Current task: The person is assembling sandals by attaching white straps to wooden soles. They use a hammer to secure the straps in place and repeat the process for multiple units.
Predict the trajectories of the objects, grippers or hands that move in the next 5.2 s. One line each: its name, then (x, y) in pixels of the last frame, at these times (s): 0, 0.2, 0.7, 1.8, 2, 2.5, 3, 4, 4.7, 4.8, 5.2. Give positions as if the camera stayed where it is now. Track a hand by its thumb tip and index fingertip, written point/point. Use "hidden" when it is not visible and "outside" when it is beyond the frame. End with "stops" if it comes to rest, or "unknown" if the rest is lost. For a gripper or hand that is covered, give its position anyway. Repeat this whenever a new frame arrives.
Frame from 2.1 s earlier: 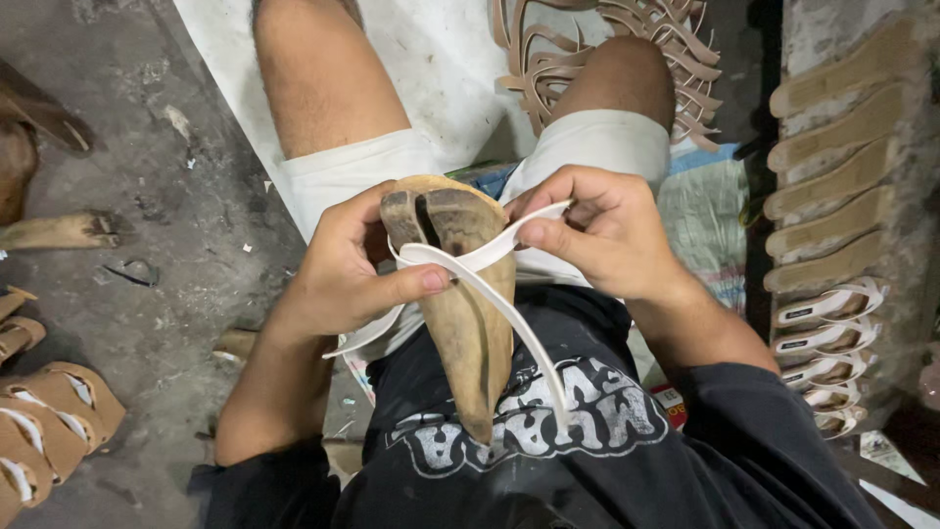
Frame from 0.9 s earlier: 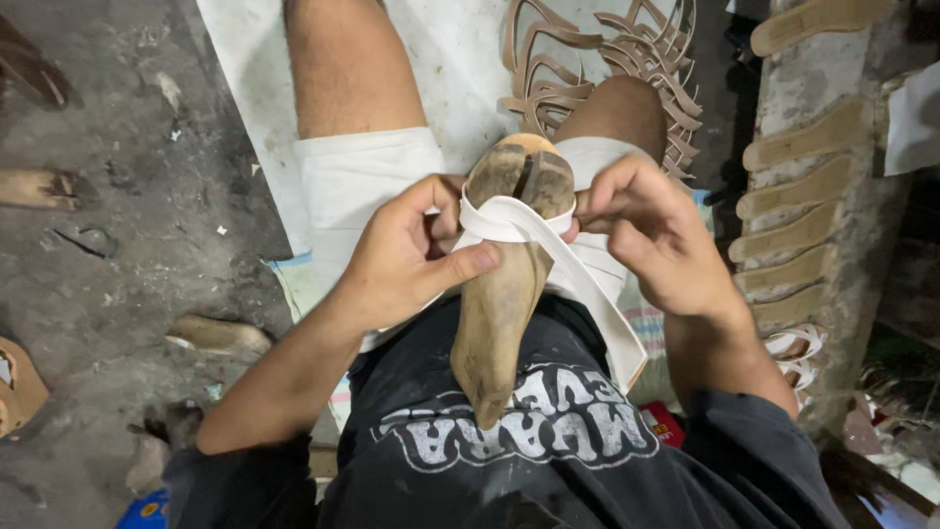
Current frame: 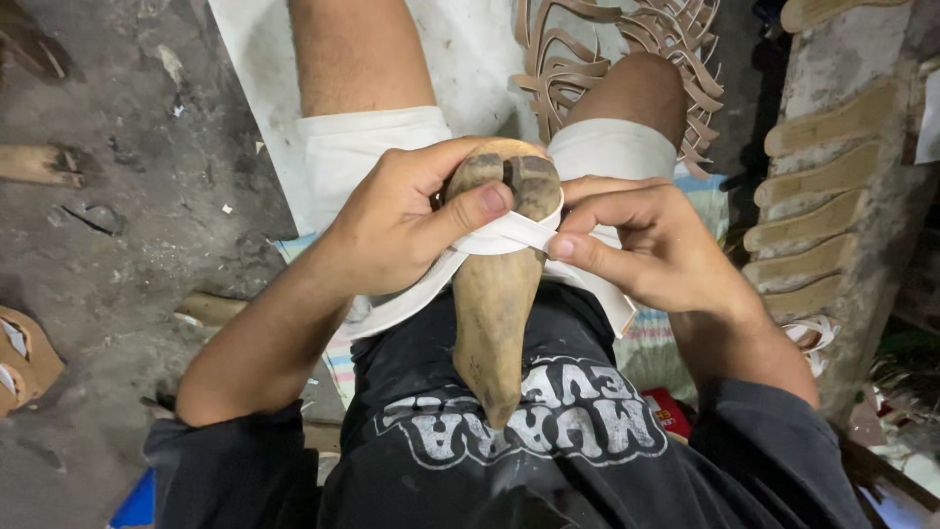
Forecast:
wooden shoe last: (496, 287) (491, 290) (495, 269) (424, 257) (431, 258) (417, 272) (398, 321) (481, 393) (562, 313) (557, 311) (560, 318)
sandal with white crossed straps: (504, 232) (498, 236) (502, 198) (412, 203) (420, 206) (407, 216) (385, 253) (405, 391) (576, 244) stops
left hand: (507, 197)/(536, 159) (500, 196)/(534, 164) (474, 219)/(442, 189) (434, 270)/(436, 222) (401, 286)/(445, 204) (378, 260)/(395, 202) (365, 292)/(374, 242) (432, 352)/(460, 340) (516, 284)/(505, 273) (505, 275)/(510, 281) (505, 263)/(512, 274)
right hand: (558, 250)/(550, 249) (560, 254)/(556, 253) (556, 255)/(549, 250) (492, 249)/(499, 260) (497, 256)/(503, 267) (496, 258)/(499, 267) (480, 261)/(474, 268) (514, 384)/(486, 349) (620, 150)/(625, 167) (633, 149)/(632, 172) (643, 162)/(641, 191)

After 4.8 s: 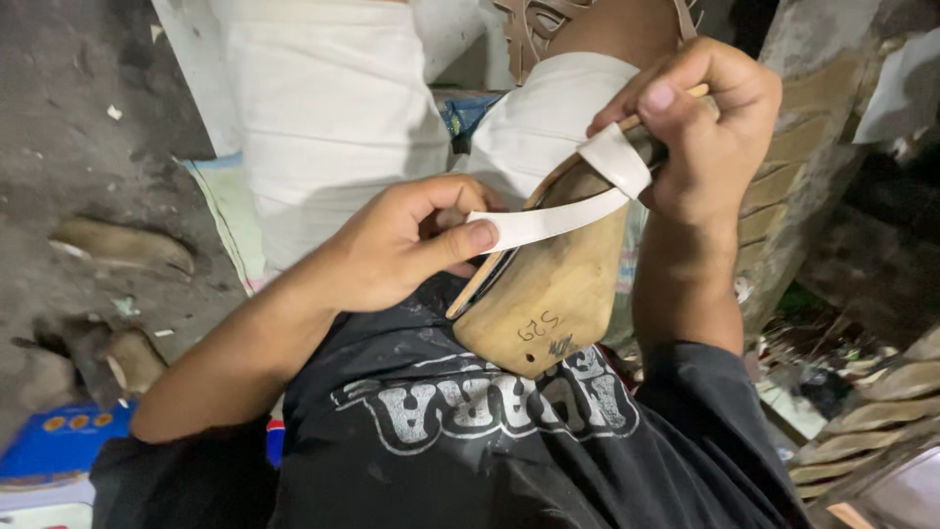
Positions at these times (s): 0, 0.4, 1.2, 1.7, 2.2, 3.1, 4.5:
wooden shoe last: (552, 276) (553, 284) (618, 357) (527, 123) hidden hidden hidden
sandal with white crossed straps: (576, 198) (577, 199) (627, 323) (585, 106) (623, 43) (590, 42) (578, 55)
hammer with wooden handle: hidden hidden hidden hidden hidden (646, 151) (601, 140)
left hand: (493, 232)/(494, 237) (491, 217)/(496, 229) (589, 369)/(624, 312) (576, 149)/(597, 47) (578, 26)/outside outside outside
right hand: (664, 85)/(655, 114) (676, 103)/(659, 139) (936, 277)/(808, 294) (606, 158)/(589, 166) (548, 208)/(547, 214) (661, 193)/(605, 171) (615, 193)/(590, 196)

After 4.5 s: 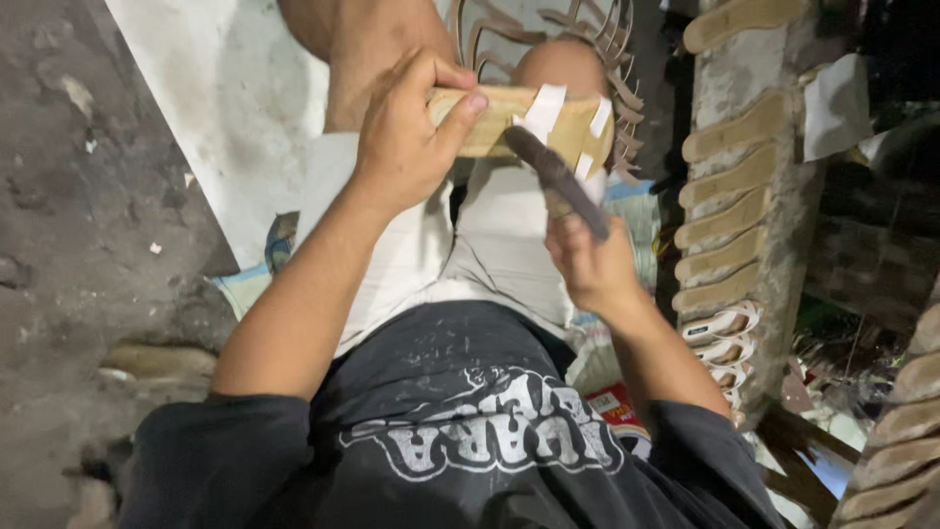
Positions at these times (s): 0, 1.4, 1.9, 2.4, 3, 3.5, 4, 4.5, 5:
wooden shoe last: hidden hidden hidden hidden (480, 146) (550, 87) (453, 114) (474, 284) (485, 268)
sandal with white crossed straps: (517, 126) (523, 108) (530, 105) (527, 117) (591, 180) (674, 163) (488, 61) (421, 66) (651, 94)
hammer with wooden handle: (561, 188) (735, 182) (560, 216) (680, 291) (616, 199) hidden hidden hidden hidden
left hand: (475, 95)/(454, 84) (424, 67)/(405, 59) (426, 56)/(408, 48) (424, 64)/(402, 56) (503, 213)/(552, 105) (566, 161)/(600, 46) outside/(503, 27) outside (549, 65)/(591, 58)
right hand: (581, 229)/(565, 237) (718, 213)/(655, 205) (584, 266)/(547, 273) (640, 257)/(585, 269) (612, 222)/(587, 223) (588, 282)/(605, 265) (463, 248)/(534, 152) (520, 342)/(514, 275) (573, 203)/(585, 162)

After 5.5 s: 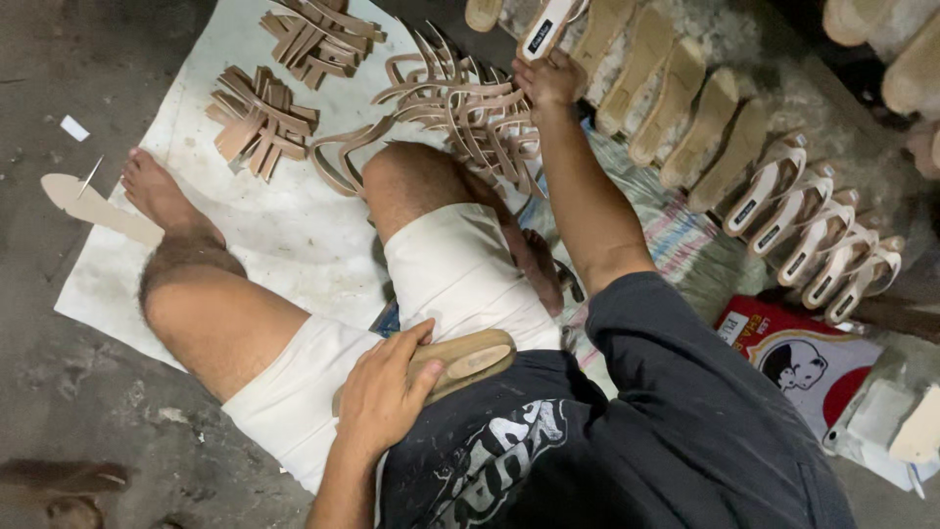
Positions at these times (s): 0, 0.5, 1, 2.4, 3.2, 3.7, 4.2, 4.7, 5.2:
wooden shoe last: (441, 367) (452, 372) (431, 386) (442, 414) (412, 381) (383, 357) (422, 404) (440, 435) (429, 440)
tan sandal sole: (485, 12) (485, 12) (409, 103) (345, 342) (297, 310) (255, 285) (313, 344) (346, 383) (328, 387)
white V-shaped strap: hidden hidden hidden (349, 186) (349, 186) (426, 157) (341, 162) (357, 220) (394, 392)
curved white strap: hidden hidden hidden (380, 213) (380, 213) (380, 213) (388, 245) (332, 283) (332, 283)
left hand: (438, 363)/(427, 324) (444, 363)/(431, 325) (381, 323)/(351, 283) (350, 384)/(424, 333) (374, 340)/(358, 321) (347, 317)/(335, 300) (381, 358)/(353, 315) (399, 387)/(374, 340) (375, 386)/(353, 339)
right hand: (528, 41)/(535, 29) (494, 54)/(492, 46) (475, 180)/(491, 158) (413, 307)/(397, 291) (358, 176)/(362, 184) (388, 167)/(396, 156) (362, 170)/(345, 171) (386, 227)/(370, 233) (425, 395)/(398, 387)

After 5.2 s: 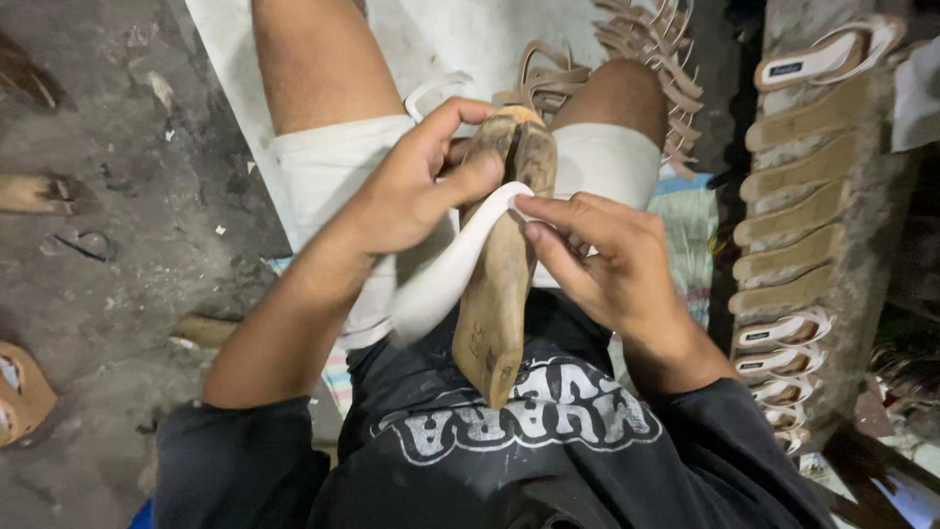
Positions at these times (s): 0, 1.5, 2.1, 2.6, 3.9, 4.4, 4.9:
wooden shoe last: (499, 272) (488, 165) (448, 109) (489, 167) (490, 207) (498, 217) (499, 226)
tan sandal sole: (517, 115) (501, 68) (464, 42) (499, 41) (488, 66) (510, 71) (515, 75)
white V-shaped strap: (499, 203) (502, 129) (467, 81) (504, 116) (493, 148) (511, 156) (514, 158)
short white strap: hidden hidden (499, 16) outside (594, 189) (522, 187) (535, 182)
left hand: (503, 176)/(511, 116) (490, 127)/(483, 84) (461, 81)/(458, 57) (494, 120)/(488, 58) (487, 156)/(480, 88) (506, 170)/(499, 90) (496, 167)/(499, 90)
right hand: (536, 228)/(526, 196) (524, 3)/(525, 3) (522, 12)/(526, 0) outside/(609, 1) (588, 193)/(588, 197) (521, 196)/(557, 178) (520, 186)/(538, 175)

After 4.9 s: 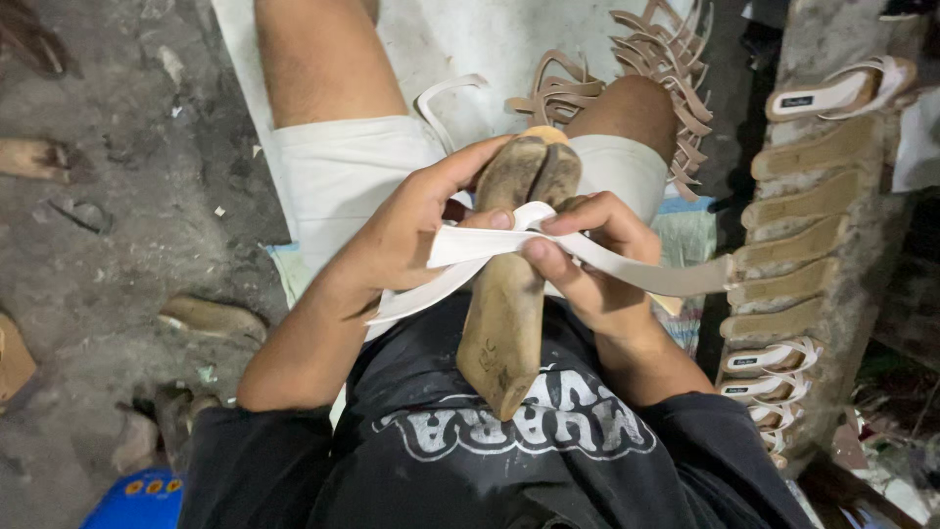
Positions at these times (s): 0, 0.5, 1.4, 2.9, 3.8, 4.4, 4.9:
wooden shoe last: (510, 287) (511, 278) (520, 280) (545, 308) (535, 316) (506, 298) (484, 288)
tan sandal sole: (543, 134) (539, 127) (545, 144) (614, 168) (595, 170) (533, 168) (491, 176)
white V-shaped strap: (532, 215) (531, 203) (520, 214) (600, 242) (584, 241) (515, 237) (488, 252)
short white strap: (551, 242) (536, 234) (517, 234) (552, 249) (538, 246) (524, 254) (516, 245)
left hand: (514, 229)/(523, 143) (512, 230)/(514, 137) (499, 234)/(520, 153) (492, 212)/(504, 210) (495, 206)/(508, 184) (489, 240)/(511, 199) (491, 265)/(493, 191)
right hand: (535, 245)/(555, 234) (577, 269)/(591, 227) (570, 233)/(581, 232) (607, 239)/(620, 238) (604, 242)/(614, 236) (566, 248)/(589, 247) (552, 243)/(556, 232)

